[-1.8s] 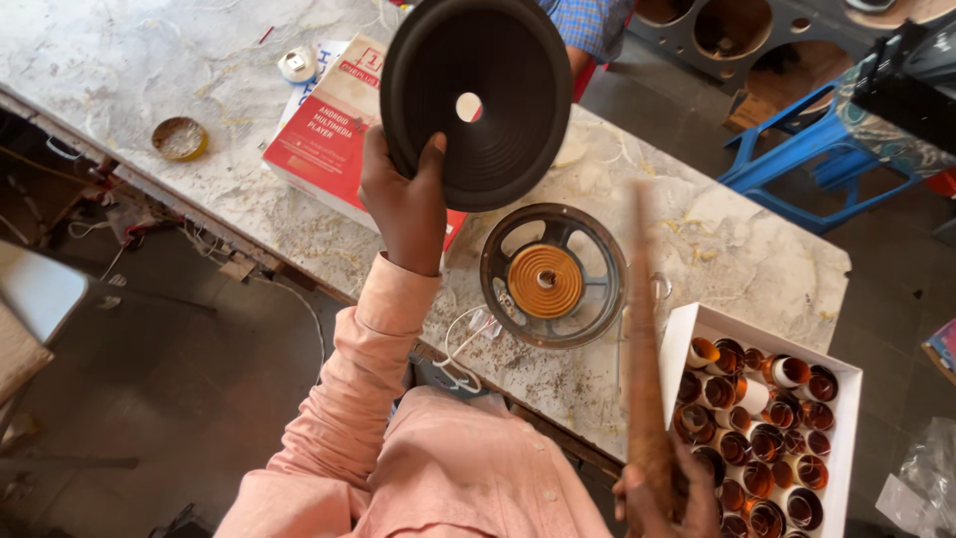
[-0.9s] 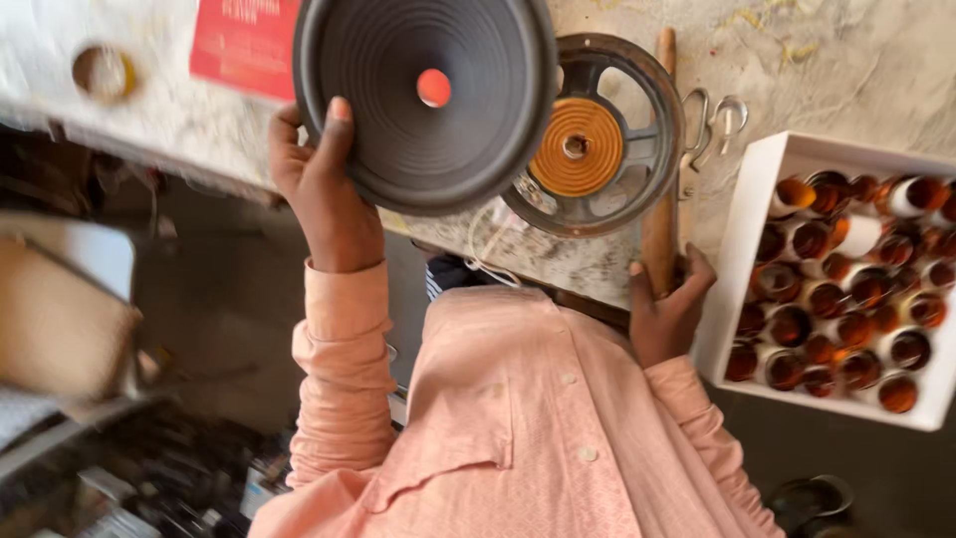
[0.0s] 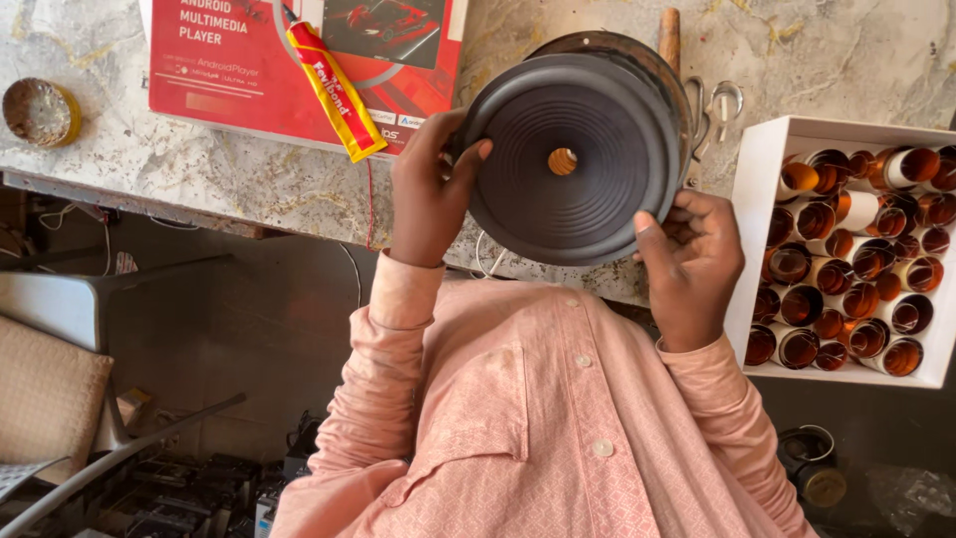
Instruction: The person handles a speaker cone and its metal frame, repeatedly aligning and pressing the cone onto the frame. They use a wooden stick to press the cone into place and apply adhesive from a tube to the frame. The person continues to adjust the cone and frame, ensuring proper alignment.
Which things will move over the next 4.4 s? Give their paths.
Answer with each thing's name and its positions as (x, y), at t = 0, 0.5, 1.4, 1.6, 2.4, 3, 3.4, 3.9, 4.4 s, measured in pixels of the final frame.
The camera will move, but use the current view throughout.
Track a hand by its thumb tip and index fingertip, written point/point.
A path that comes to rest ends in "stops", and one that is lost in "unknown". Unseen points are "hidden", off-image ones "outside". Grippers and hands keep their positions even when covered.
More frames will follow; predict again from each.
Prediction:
black speaker cone: (568, 158) (605, 148) (624, 152) (616, 143) (599, 139) (600, 132) (584, 140) (578, 138) (573, 138)
left hand: (485, 146)/(469, 119) (523, 129)/(508, 98) (595, 109)/(585, 66) (576, 99)/(566, 60) (514, 110)/(501, 88) (583, 159)/(591, 134) (564, 157)/(589, 144) (574, 152)/(575, 150) (563, 151)/(565, 150)
right hand: (639, 219)/(666, 199) (679, 210)/(704, 195) (696, 211)/(702, 196) (690, 201)/(696, 187) (690, 162)/(702, 137) (678, 161)/(698, 133) (655, 164)/(673, 135) stops

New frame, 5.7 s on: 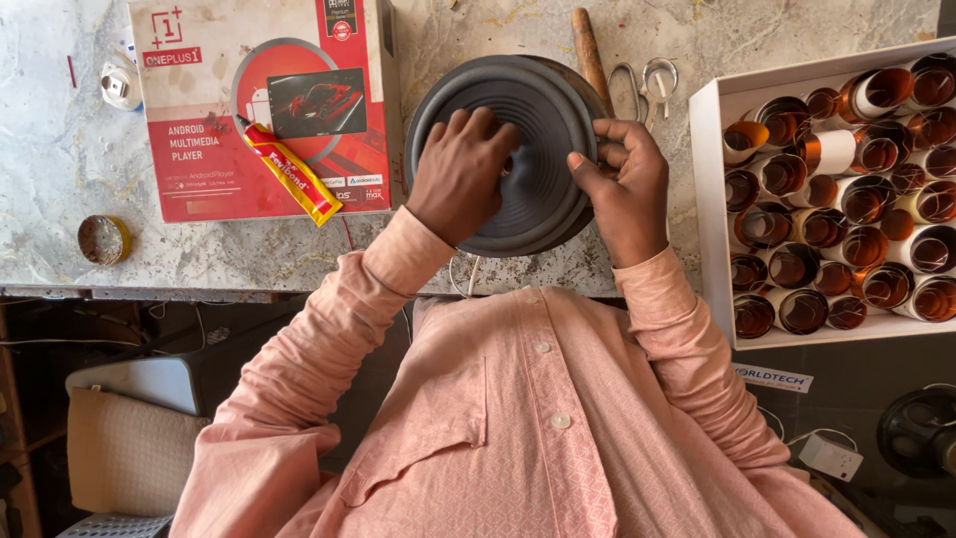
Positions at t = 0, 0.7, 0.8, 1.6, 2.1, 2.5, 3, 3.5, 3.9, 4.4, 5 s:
black speaker cone: (502, 155) (502, 159) (501, 159) (511, 162) (521, 159) (520, 159) (521, 159) (522, 154) (520, 151) (522, 149) (515, 145)
left hand: (496, 167)/(509, 145) (493, 156)/(494, 156) (492, 155)/(492, 155) (497, 162)/(501, 126) (472, 110)/(451, 103) (447, 131)/(422, 108) (447, 142)/(428, 113) (447, 143)/(428, 111) (446, 143)/(427, 110) (451, 147)/(435, 113) (449, 160)/(417, 122)
right hand: (574, 159)/(594, 126) (575, 162)/(594, 129) (575, 162)/(595, 130) (579, 168)/(600, 134) (595, 167)/(614, 134) (599, 166)/(616, 133) (603, 160)/(624, 127) (608, 162)/(626, 129) (608, 165)/(627, 134) (608, 173)/(630, 145) (603, 161)/(639, 115)

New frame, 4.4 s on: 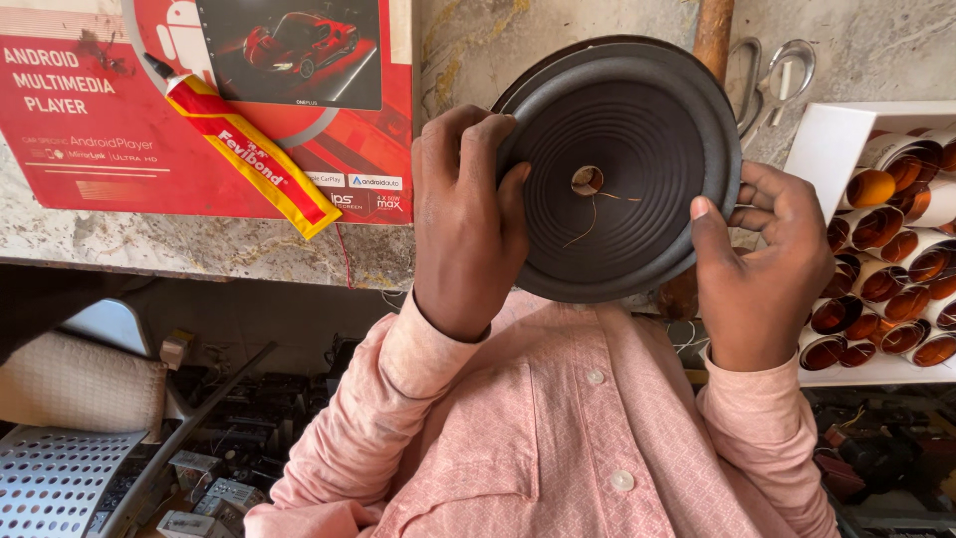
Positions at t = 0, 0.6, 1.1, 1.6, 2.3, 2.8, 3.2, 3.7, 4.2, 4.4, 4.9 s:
black speaker cone: (606, 173) (599, 171) (598, 169) (596, 149) (598, 152) (605, 145) (599, 144) (618, 153) (287, 289) (98, 246) (60, 182)
yellow and red adhesive tube: (251, 155) (251, 155) (251, 155) (251, 155) (251, 155) (251, 155) (251, 155) (251, 155) (251, 155) (251, 155) (276, 145)
left hand: (515, 167)/(506, 124) (503, 176)/(468, 120) (516, 149)/(486, 95) (448, 137)/(459, 130) (431, 94)/(494, 99) (465, 135)/(502, 111) (475, 161)/(507, 107) (466, 177)/(466, 100) (194, 391)/(166, 307) (112, 339)/(94, 312) (135, 257)/(112, 224)
right hand: (697, 209)/(737, 181) (701, 201)/(772, 157) (732, 168)/(768, 140) (769, 174)/(742, 146) (795, 164)/(734, 131) (750, 173)/(719, 147) (739, 194)/(723, 152) (779, 226)/(753, 192) (532, 364)/(508, 304) (462, 303)/(459, 262) (324, 165)/(339, 139)

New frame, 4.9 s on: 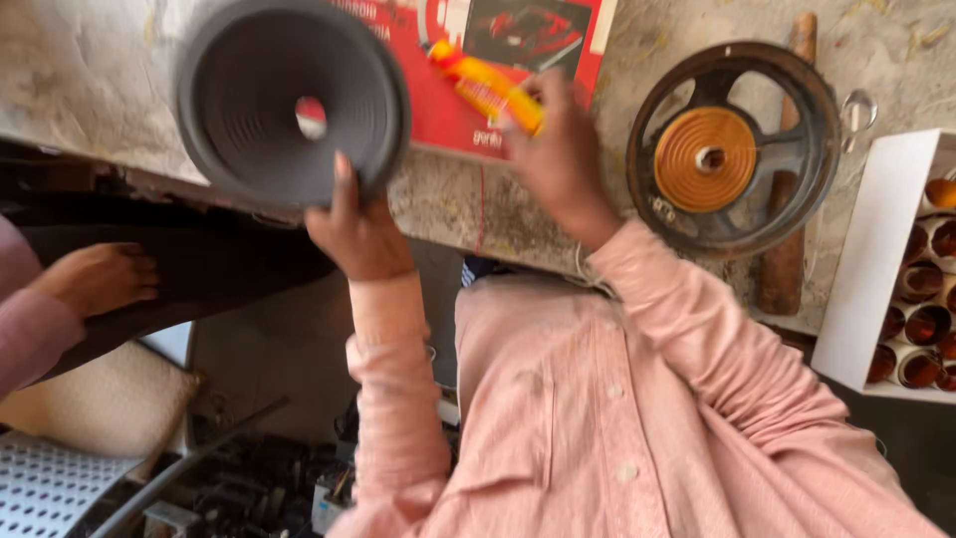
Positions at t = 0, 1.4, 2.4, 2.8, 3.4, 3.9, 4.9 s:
black speaker cone: (296, 108) (456, 95) stops
yellow and red adhesive tube: (487, 87) (735, 202) (749, 103) (730, 137) (732, 185) (751, 226) (747, 222)
left hand: (343, 161)/(329, 138) (602, 203)/(608, 246) (584, 197)/(571, 221) (588, 194)/(573, 216) (587, 187)/(572, 209) stops
right hand: (507, 116)/(528, 95) (752, 211)/(739, 204) (740, 116)/(741, 111) (724, 147)/(724, 140) (724, 184)/(720, 173) (742, 223)/(739, 213) (739, 225)/(734, 215)

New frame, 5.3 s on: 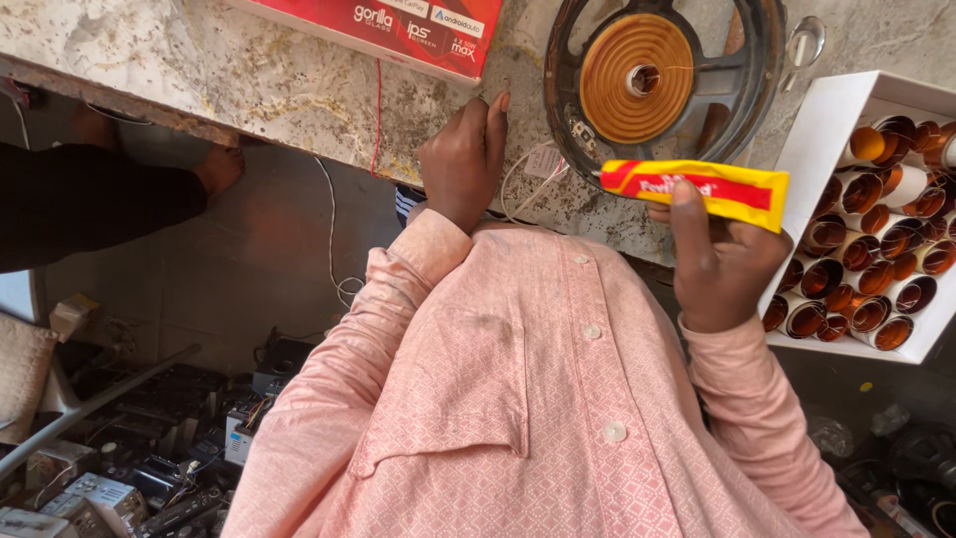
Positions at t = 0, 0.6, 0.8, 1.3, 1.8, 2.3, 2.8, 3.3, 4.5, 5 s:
yellow and red adhesive tube: (692, 190) (691, 208) (717, 218) (739, 222) (791, 217) (784, 216) (801, 212) (820, 199) (877, 113) (891, 16)
right hand: (682, 185)/(678, 175) (689, 208)/(686, 201) (713, 213)/(711, 203) (732, 217)/(726, 208) (773, 212)/(766, 208) (777, 208)/(775, 204) (800, 203)/(800, 196) (816, 192)/(812, 186) (872, 110)/(865, 105) (892, 4)/(886, 3)

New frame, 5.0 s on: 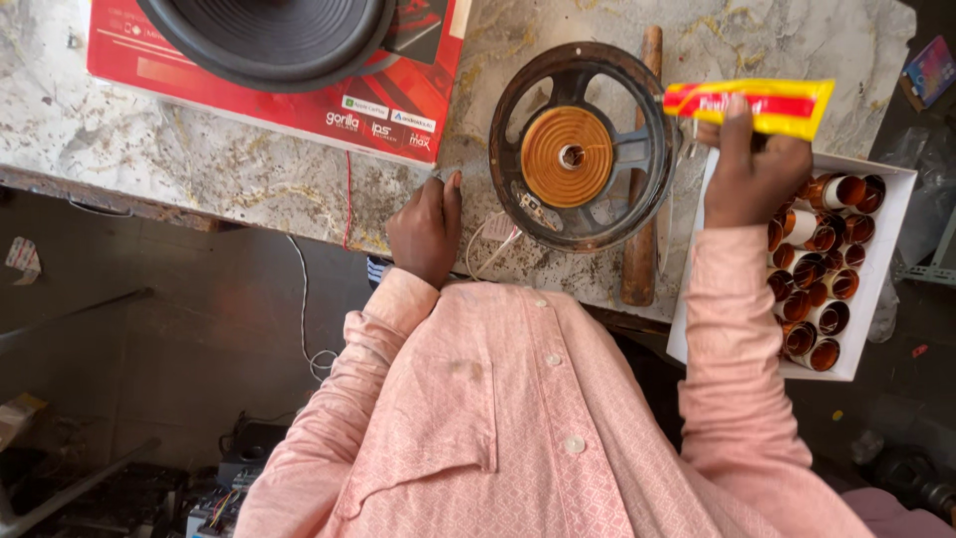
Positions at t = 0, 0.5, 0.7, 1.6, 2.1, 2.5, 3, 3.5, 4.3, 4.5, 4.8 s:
yellow and red adhesive tube: (745, 105) (749, 117) (751, 123) (720, 76) (730, 79) (681, 40) (654, 34) (653, 33) (610, 43) (572, 78) (574, 79)
right hand: (743, 97)/(741, 96) (746, 107)/(741, 104) (746, 116)/(745, 112) (717, 63)/(710, 66) (726, 68)/(717, 77) (678, 36)/(675, 41) (653, 30)/(652, 37) (644, 34)/(642, 38) (600, 44)/(605, 44) (577, 71)/(582, 72) (572, 81)/(577, 75)

